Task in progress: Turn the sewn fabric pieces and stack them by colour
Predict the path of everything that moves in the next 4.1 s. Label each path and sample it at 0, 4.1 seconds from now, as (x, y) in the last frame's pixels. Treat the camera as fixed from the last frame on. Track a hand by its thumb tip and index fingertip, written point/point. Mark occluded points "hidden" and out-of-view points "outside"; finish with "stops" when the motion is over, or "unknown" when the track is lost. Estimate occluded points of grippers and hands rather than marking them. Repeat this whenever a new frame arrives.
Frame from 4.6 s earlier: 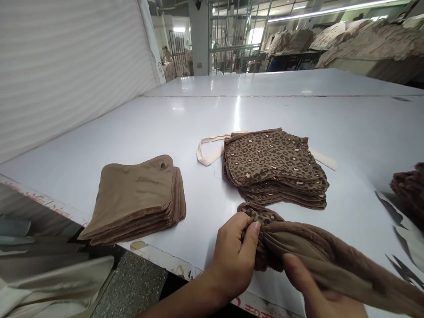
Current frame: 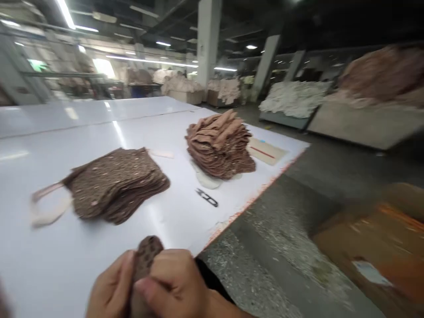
brown sewn fabric piece with leopard-print side: (146, 269) (67, 295)
left hand: (136, 259)/(137, 281) (58, 289)/(67, 308)
right hand: (134, 291)/(159, 300) (80, 284)/(72, 271)

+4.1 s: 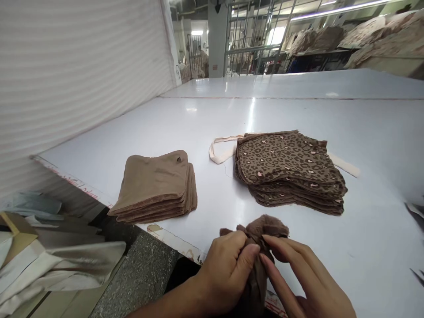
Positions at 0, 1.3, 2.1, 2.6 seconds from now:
brown sewn fabric piece with leopard-print side: (258, 256) (239, 233) (250, 229) (252, 238)
left hand: (255, 245)/(250, 263) (252, 262)/(251, 271) (252, 243)/(253, 247) (257, 253)/(257, 265)
right hand: (272, 263)/(266, 241) (259, 251)/(257, 255) (265, 245)/(266, 244) (265, 252)/(261, 253)

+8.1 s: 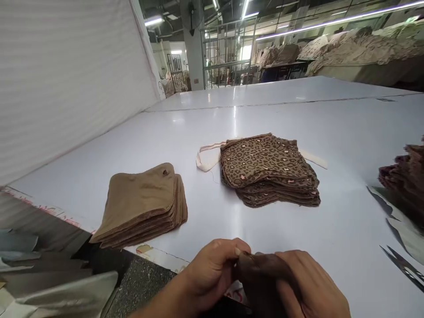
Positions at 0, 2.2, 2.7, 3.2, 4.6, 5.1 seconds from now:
brown sewn fabric piece with leopard-print side: (260, 279) (257, 250) (249, 255) (235, 258) (225, 244) (232, 234)
left hand: (246, 257)/(237, 273) (251, 258)/(259, 250) (260, 253)/(250, 250) (233, 228)/(234, 229) (222, 212)/(227, 229) (231, 219)/(235, 217)

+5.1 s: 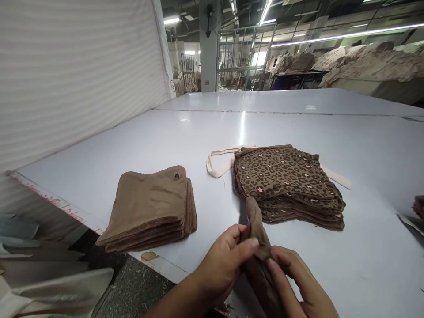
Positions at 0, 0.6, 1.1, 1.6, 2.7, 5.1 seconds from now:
brown sewn fabric piece with leopard-print side: (260, 261) (256, 283) (261, 281) (264, 291) hidden hidden
left hand: (262, 243)/(260, 239) (261, 240)/(251, 238) (259, 246)/(261, 252) (267, 252)/(254, 246) unknown

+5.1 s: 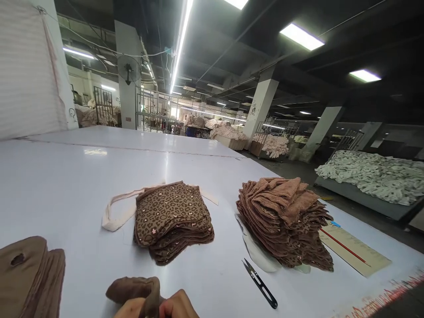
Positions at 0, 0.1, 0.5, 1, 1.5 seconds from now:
brown sewn fabric piece with leopard-print side: hidden hidden hidden (159, 307) outside

